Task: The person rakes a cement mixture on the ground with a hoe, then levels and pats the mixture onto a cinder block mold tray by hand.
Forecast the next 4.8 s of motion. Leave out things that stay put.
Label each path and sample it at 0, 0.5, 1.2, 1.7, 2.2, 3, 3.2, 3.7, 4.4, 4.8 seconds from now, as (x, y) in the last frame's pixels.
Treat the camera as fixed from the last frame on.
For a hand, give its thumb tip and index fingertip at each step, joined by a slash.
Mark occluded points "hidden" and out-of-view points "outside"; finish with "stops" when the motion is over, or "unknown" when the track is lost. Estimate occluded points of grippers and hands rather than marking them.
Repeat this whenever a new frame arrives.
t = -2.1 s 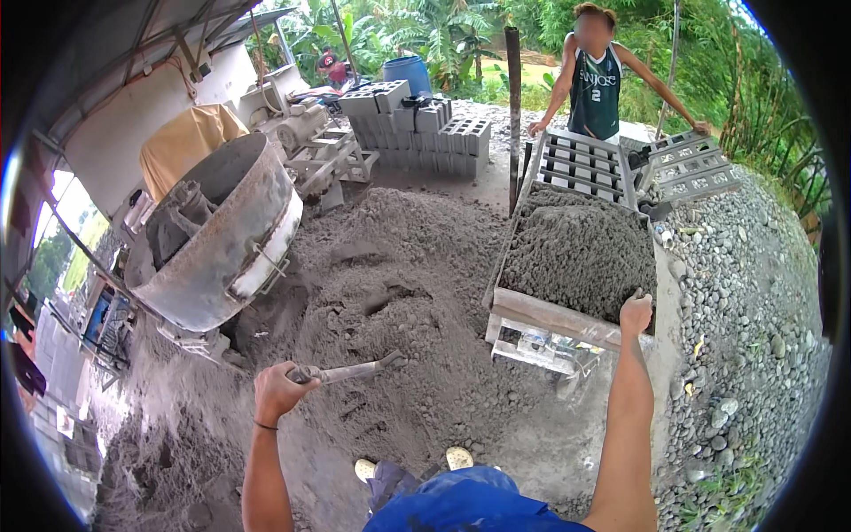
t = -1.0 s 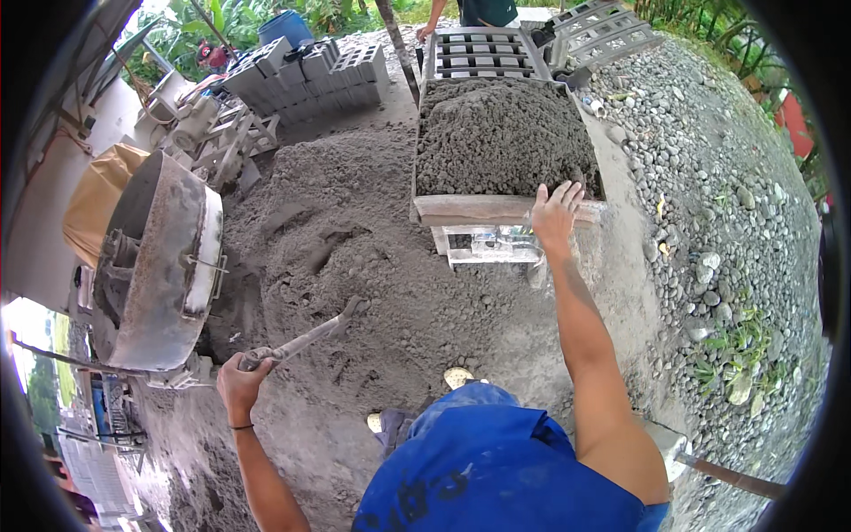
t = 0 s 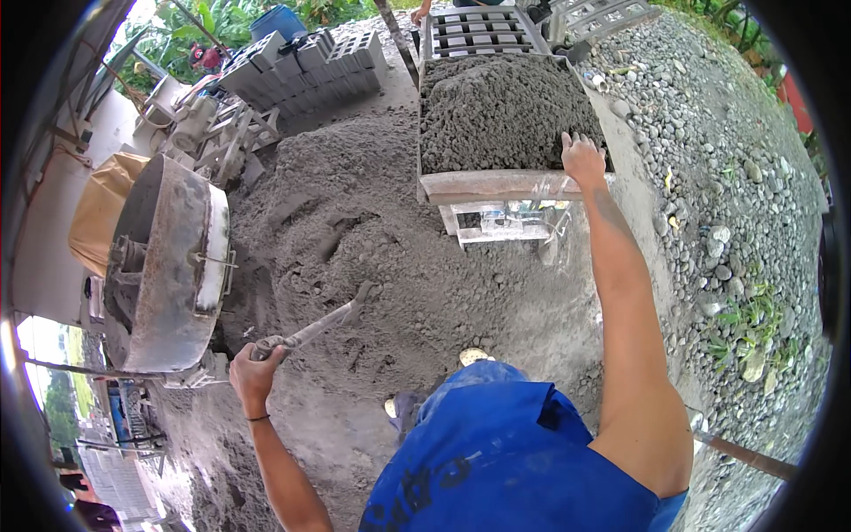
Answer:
left hand: (279, 348)/(265, 354) (281, 346)/(265, 354) (293, 352)/(275, 360) (303, 364)/(286, 375) (298, 362)/(281, 371) (308, 367)/(291, 378) (308, 364)/(290, 375) (301, 358)/(284, 368) (286, 344)/(272, 344) (291, 352)/(285, 352)
right hand: (563, 137)/(577, 137) (558, 141)/(574, 133) (472, 138)/(508, 125) (456, 112)/(460, 84) (487, 89)/(484, 79) (554, 112)/(557, 99) (571, 124)/(576, 113) (578, 137)/(589, 119) (565, 117)/(585, 117) (488, 109)/(513, 94)

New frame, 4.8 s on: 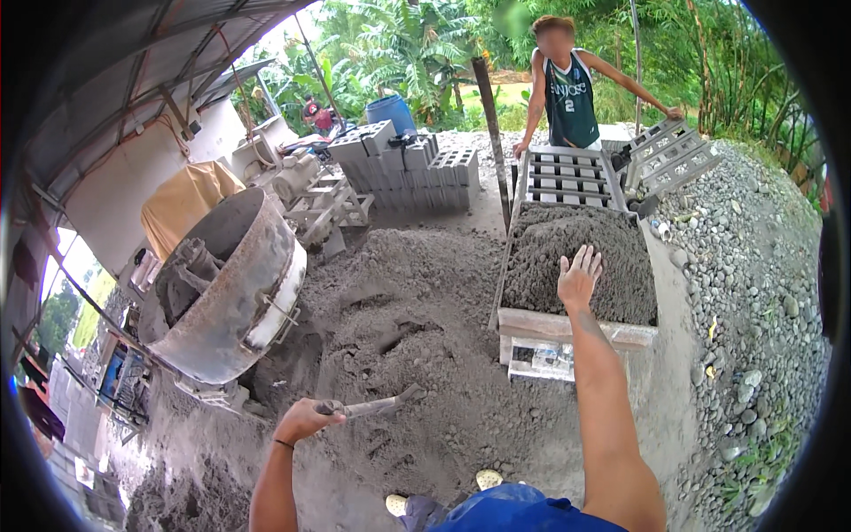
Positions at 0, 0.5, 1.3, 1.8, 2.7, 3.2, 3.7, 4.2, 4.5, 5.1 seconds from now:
right hand: (565, 258)/(588, 246) (531, 272)/(552, 253) (494, 305)/(497, 284) (496, 302)/(514, 280) (525, 302)/(539, 274) (528, 318)/(535, 292) (550, 321)/(552, 292) (545, 314)/(556, 284) (569, 299)/(575, 276) (634, 316)/(642, 301)

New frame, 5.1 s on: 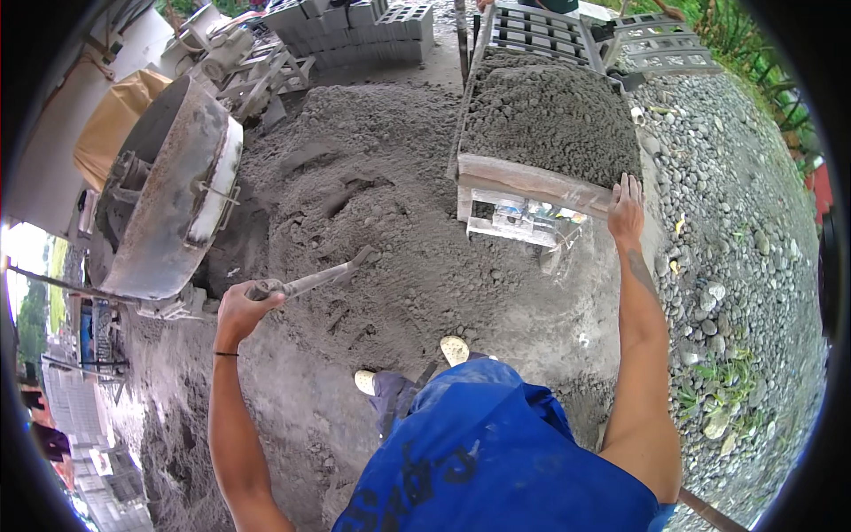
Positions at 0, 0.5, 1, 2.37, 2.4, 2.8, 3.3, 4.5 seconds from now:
right hand: (615, 186)/(624, 173) (620, 189)/(638, 178) (624, 188)/(642, 179) (497, 163)/(525, 130) (492, 165)/(519, 133) (513, 161)/(535, 132) (596, 179)/(623, 163) (463, 158)/(482, 127)

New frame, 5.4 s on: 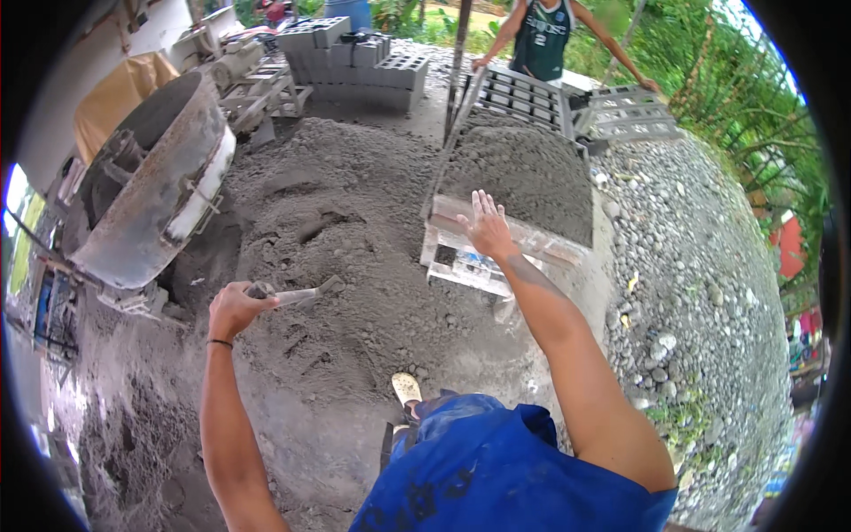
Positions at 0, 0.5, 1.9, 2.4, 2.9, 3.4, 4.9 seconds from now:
cement-covered hoe with wooden handle: (296, 297) (324, 327) (325, 265) (327, 272) (334, 275) (340, 299) (343, 263)
left hand: (278, 304)/(262, 301) (335, 384)/(315, 377) (312, 312)/(291, 303) (321, 326)/(298, 316) (320, 342)/(303, 333) (350, 377)/(331, 370) (352, 324)/(334, 311)
right hand: (458, 217)/(477, 191) (580, 197)/(595, 197) (506, 134)/(507, 122) (538, 137)/(536, 137) (566, 151)/(567, 143) (543, 137)/(544, 133) (461, 117)/(470, 104)

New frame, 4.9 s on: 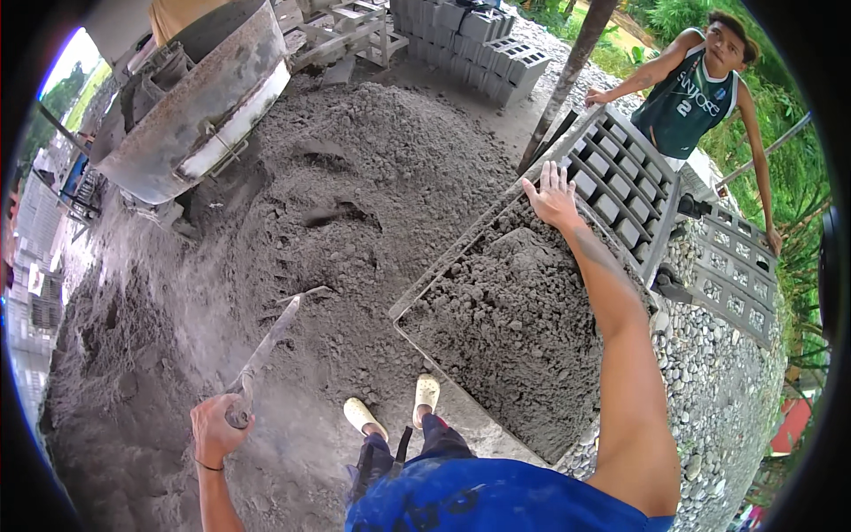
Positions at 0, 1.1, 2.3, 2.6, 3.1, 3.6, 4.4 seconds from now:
cement-covered hoe with wooden handle: (269, 346) (239, 357) (246, 384) (252, 389) (262, 389) (268, 391) (265, 346)
left hand: (249, 419)/(236, 402) (237, 401)/(224, 377) (259, 426)/(246, 410) (266, 435)/(254, 420) (274, 433)/(263, 421) (279, 441)/(266, 429) (244, 375)/(231, 358)
right hand: (524, 182)/(549, 164) (483, 218)/(518, 197) (512, 256)/(541, 229) (511, 269)/(540, 238) (533, 312)/(567, 286) (592, 312)/(614, 298) (554, 223)/(573, 214)

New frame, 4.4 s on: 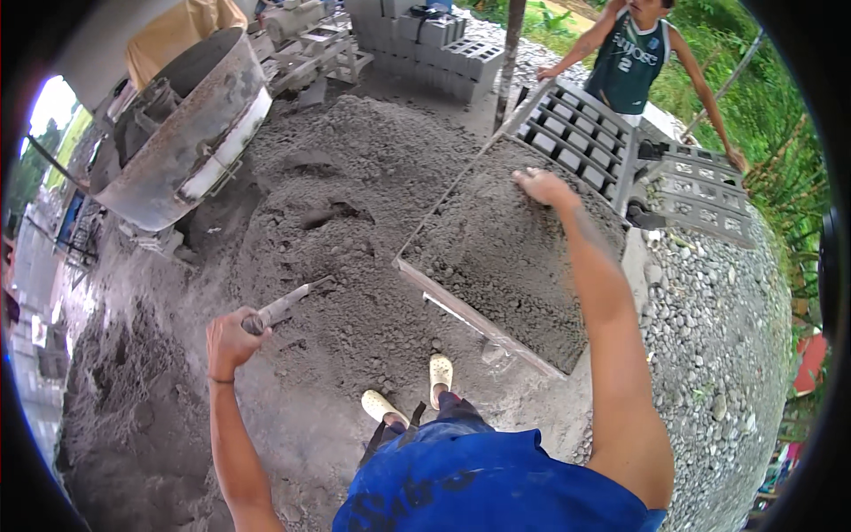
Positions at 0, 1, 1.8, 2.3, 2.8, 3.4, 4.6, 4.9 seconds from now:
cement-covered hoe with wooden handle: (283, 305) (253, 316) (254, 337) (286, 305) (300, 300) (291, 294) (187, 349) (187, 348)
left hand: (265, 333)/(252, 321) (244, 308)/(232, 300) (248, 345)/(245, 342) (279, 311)/(271, 308) (287, 307)/(278, 300) (293, 301)/(283, 294) (181, 345)/(177, 335) (181, 346)/(175, 336)
right hand: (515, 171)/(532, 164) (382, 327)/(391, 330) (482, 338)/(498, 333) (591, 269)/(615, 265) (581, 288)/(603, 283) (535, 244)/(569, 238) (299, 392)/(305, 371) (367, 493)/(367, 496)

